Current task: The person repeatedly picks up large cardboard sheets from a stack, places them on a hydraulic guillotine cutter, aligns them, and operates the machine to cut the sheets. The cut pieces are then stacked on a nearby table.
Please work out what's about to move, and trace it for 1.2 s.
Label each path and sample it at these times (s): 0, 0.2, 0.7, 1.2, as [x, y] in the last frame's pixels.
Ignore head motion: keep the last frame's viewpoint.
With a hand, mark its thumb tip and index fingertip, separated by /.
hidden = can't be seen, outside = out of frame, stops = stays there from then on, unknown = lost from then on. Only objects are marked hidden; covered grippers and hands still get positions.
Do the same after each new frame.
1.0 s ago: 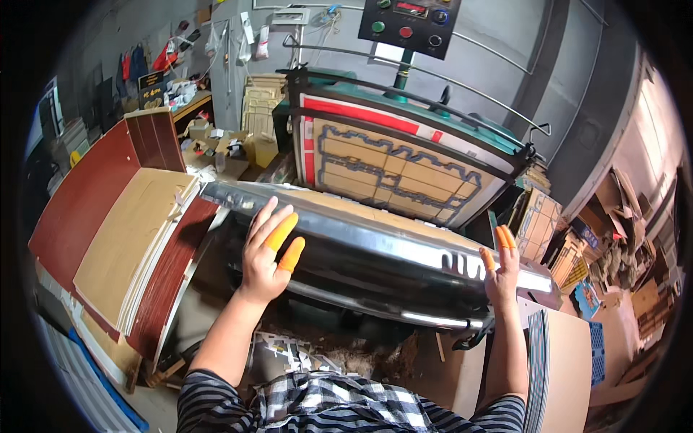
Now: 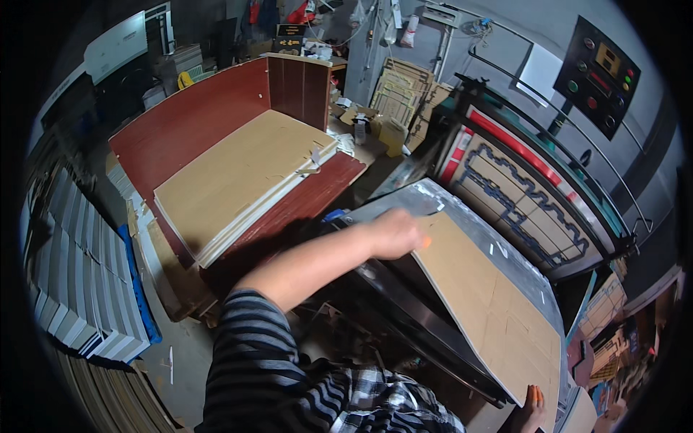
large tan die-cut cardboard sheet: [494, 305] [472, 253] [217, 158] [227, 182]
left hand: [406, 244]/[419, 242] [370, 149]/[388, 145] [133, 229]/[135, 210] [216, 251]/[212, 237]
right hand: [530, 401]/[533, 386] [529, 361]/[531, 340] [318, 148]/[310, 137] [278, 210]/[278, 200]

